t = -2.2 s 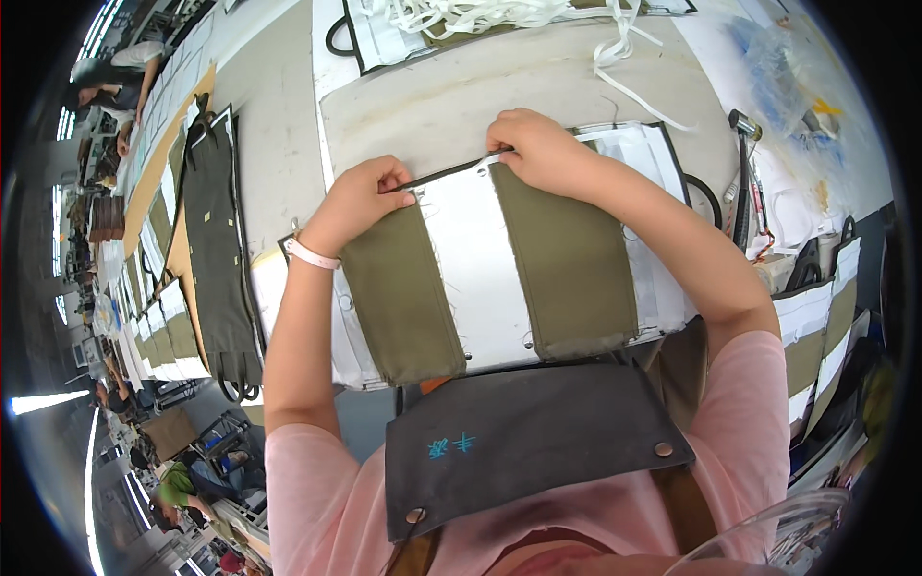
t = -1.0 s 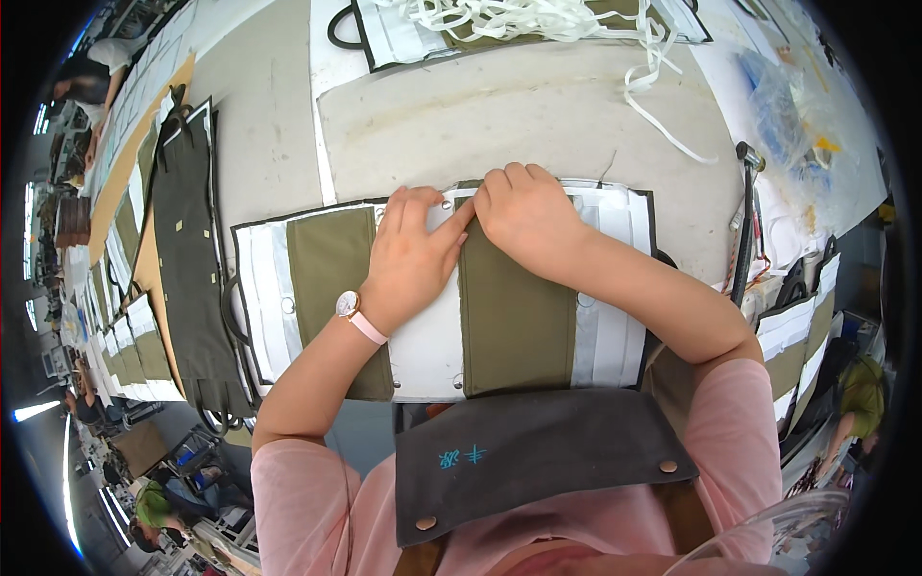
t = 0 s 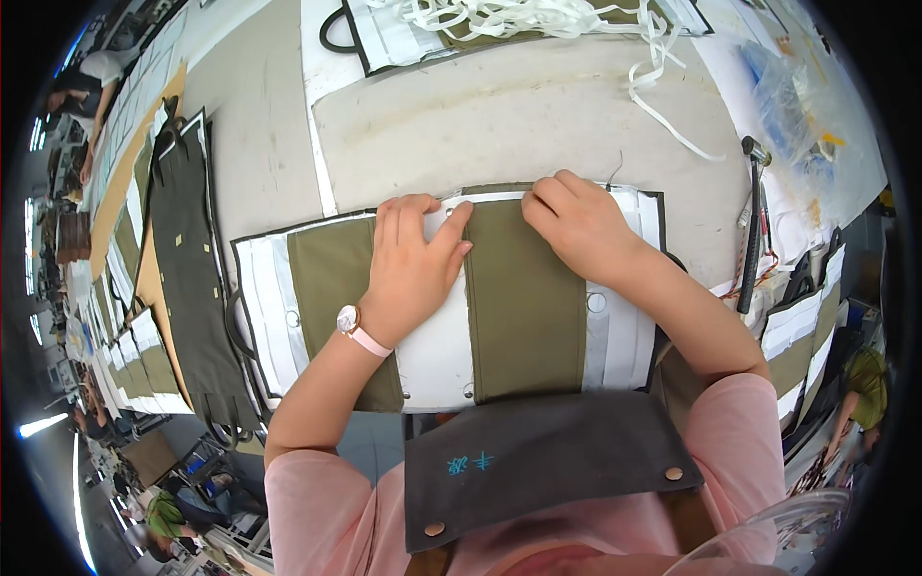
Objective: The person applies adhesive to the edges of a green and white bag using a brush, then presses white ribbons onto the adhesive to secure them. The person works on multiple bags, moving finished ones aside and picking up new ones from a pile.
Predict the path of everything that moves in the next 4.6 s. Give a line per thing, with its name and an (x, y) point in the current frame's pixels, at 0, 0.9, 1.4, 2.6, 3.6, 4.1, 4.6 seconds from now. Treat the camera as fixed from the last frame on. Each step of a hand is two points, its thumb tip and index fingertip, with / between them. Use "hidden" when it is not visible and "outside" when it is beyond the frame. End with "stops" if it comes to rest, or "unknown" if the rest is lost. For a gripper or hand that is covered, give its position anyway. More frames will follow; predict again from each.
left hand: (457, 243)/(466, 205) (465, 251)/(478, 208) (466, 247)/(477, 206) (451, 230)/(459, 200) (477, 239)/(483, 206) (495, 236)/(486, 197) (514, 248)/(512, 202)
right hand: (542, 225)/(539, 216) (539, 219)/(536, 207) (531, 218)/(521, 206) (487, 227)/(477, 216) (524, 220)/(522, 212) (539, 222)/(533, 211) (555, 204)/(548, 197)

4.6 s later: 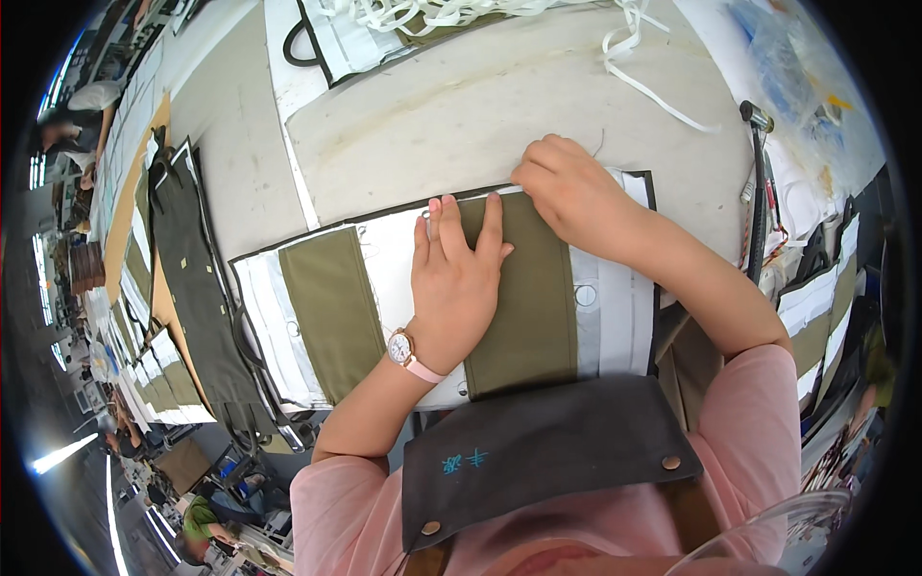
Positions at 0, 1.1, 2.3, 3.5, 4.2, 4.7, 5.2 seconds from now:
left hand: (499, 243)/(490, 198) (532, 236)/(534, 193) (543, 230)/(552, 187) (572, 223)/(586, 183) (591, 233)/(607, 196) (597, 238)/(608, 196) (598, 240)/(602, 192)
right hand: (537, 194)/(527, 188) (556, 174)/(556, 171) (604, 181)/(592, 171) (631, 208)/(614, 194) (633, 189)/(628, 174) (631, 182)/(631, 169) (620, 183)/(621, 172)

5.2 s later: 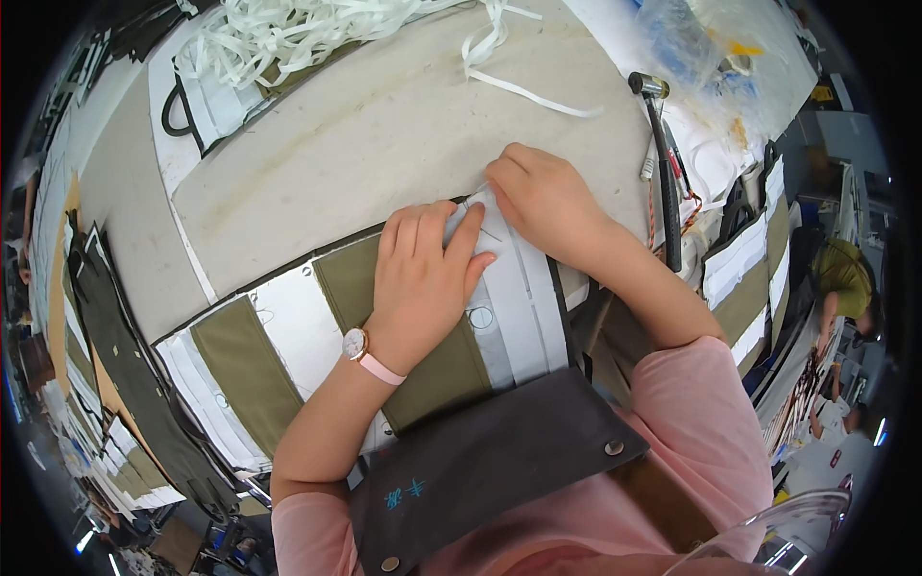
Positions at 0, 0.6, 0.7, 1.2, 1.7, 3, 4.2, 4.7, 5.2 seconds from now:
green and white bag panel with black trim: (314, 360) (314, 358) (314, 358) (313, 357) (313, 356) (312, 356) (316, 360) (326, 363) (341, 359)
small hammer with black handle: (666, 161) (666, 161) (666, 161) (666, 161) (666, 161) (666, 161) (666, 161) (661, 156) (698, 156)
left hand: (485, 256)/(478, 207) (484, 250)/(489, 200) (487, 248)/(492, 199) (481, 246)/(477, 202) (481, 249)/(470, 206) (475, 247)/(472, 203) (476, 243)/(479, 200) (422, 261)/(429, 211) (374, 238)/(328, 230)
right hand: (501, 190)/(500, 179) (511, 193)/(510, 182) (514, 195)/(513, 184) (519, 199)/(512, 188) (523, 216)/(507, 197) (507, 207)/(498, 198) (518, 215)/(502, 200) (628, 155)/(633, 138) (690, 140)/(676, 117)

